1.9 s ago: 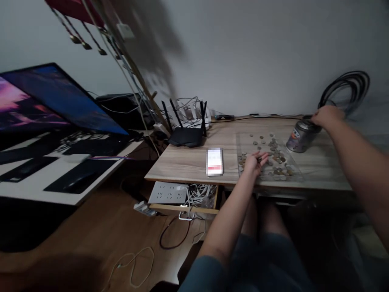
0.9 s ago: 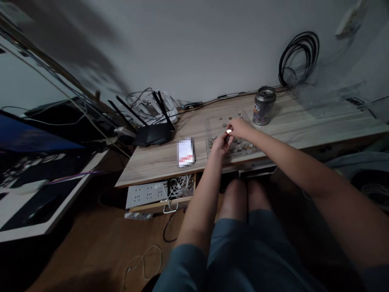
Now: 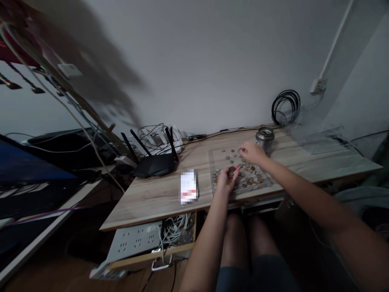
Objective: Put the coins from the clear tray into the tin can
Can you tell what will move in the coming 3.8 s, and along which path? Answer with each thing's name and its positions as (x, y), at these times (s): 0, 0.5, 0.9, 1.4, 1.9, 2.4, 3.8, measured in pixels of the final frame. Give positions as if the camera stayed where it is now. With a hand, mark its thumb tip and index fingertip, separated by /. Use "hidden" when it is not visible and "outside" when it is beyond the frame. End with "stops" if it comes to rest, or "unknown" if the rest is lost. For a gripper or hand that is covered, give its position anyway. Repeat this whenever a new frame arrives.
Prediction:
right hand: (242, 149)/(242, 148) (255, 134)/(254, 133) (263, 130)/(266, 128) (228, 171)/(230, 176) (267, 131)/(265, 129) (233, 166)/(232, 167) (261, 132)/(261, 133)

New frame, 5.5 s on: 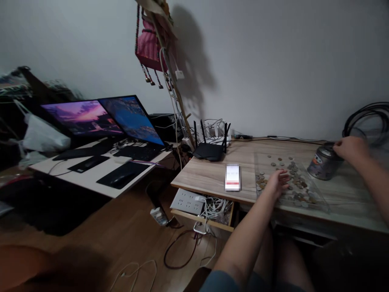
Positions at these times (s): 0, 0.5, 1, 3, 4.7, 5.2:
left hand: (283, 172)/(287, 172) (282, 174)/(285, 173) (277, 186)/(276, 178) (265, 194)/(268, 194) (272, 174)/(272, 172) (274, 175)/(273, 173)
right hand: (333, 146)/(335, 147) (331, 144)/(334, 144) (282, 186)/(281, 178) (306, 199)/(302, 198) (307, 198)/(303, 195) unknown

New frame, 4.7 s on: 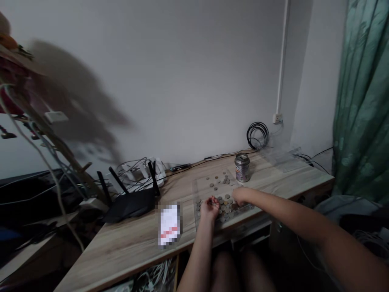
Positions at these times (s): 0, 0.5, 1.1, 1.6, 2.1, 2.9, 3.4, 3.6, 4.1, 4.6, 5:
handful of coins: (213, 206) (213, 206) (216, 207) (218, 207) (221, 206) (221, 208) (221, 205) (221, 203) (218, 206) stops
left hand: (212, 198)/(210, 198) (214, 198)/(211, 197) (216, 198)/(215, 196) (218, 200)/(216, 197) (221, 195)/(224, 196) (223, 197)/(224, 197) (221, 194)/(225, 196) (218, 192)/(223, 195) (218, 196)/(221, 196) (222, 200)/(223, 194) (219, 194)/(223, 195)

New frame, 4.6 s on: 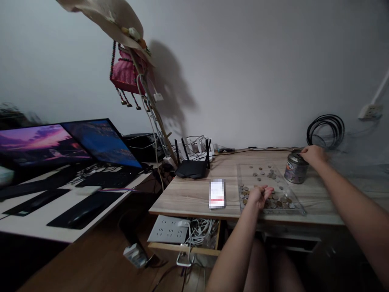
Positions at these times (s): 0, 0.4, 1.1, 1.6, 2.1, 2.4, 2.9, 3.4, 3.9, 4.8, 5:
right hand: (300, 155)/(301, 155) (296, 153)/(297, 152) (261, 185)/(259, 186) (289, 155)/(288, 155) (298, 152)/(301, 151) (269, 173)/(266, 173) (282, 157)/(280, 157) (299, 154)/(297, 152) (297, 152)/(298, 151) (281, 161)/(280, 163) (293, 153)/(293, 155)

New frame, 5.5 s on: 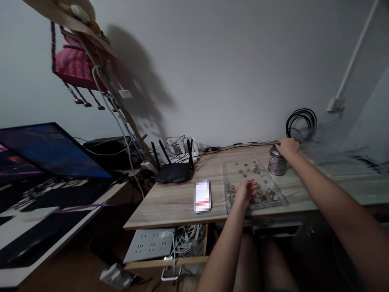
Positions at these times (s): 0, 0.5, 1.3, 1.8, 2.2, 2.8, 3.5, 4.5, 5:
handful of coins: hidden hidden hidden (233, 196) (220, 195) (224, 201) (225, 193) (222, 197) (219, 197)
left hand: (250, 182)/(253, 180) (253, 201)/(250, 192) (242, 192)/(247, 193) (234, 187)/(238, 186) (221, 187)/(222, 181) (222, 195)/(224, 188) (225, 185)/(224, 183) (222, 191)/(221, 188) (219, 192)/(217, 189)
right hand: (275, 145)/(278, 145) (265, 203)/(256, 193) (256, 205)/(251, 199) (246, 191)/(245, 190) (250, 204)/(245, 192) (250, 207)/(248, 204) (239, 194)/(242, 189) unknown

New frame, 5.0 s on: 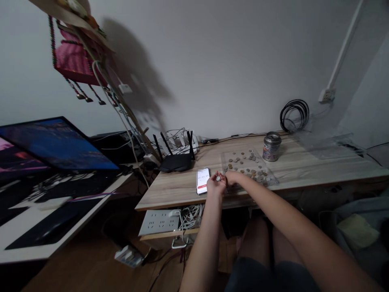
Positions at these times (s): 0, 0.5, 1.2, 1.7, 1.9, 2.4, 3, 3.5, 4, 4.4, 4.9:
handful of coins: (218, 179) (219, 178) (232, 175) (235, 174) (237, 173) (241, 172) (243, 175) stops
left hand: (218, 175)/(216, 172) (218, 173)/(217, 170) (236, 168)/(236, 167) (235, 188)/(235, 187) (236, 187)/(233, 188) (241, 163)/(246, 170) (241, 164)/(247, 170) (248, 165)/(251, 170) unknown
right hand: (230, 188)/(228, 187) (231, 186)/(231, 185) (265, 184)/(258, 177) (264, 181)/(263, 180) (264, 182)/(263, 182) (243, 165)/(243, 167) (258, 148)/(256, 150) (273, 135)/(271, 135) (245, 166)/(245, 171) (271, 136)/(270, 135) (254, 147)/(253, 149)

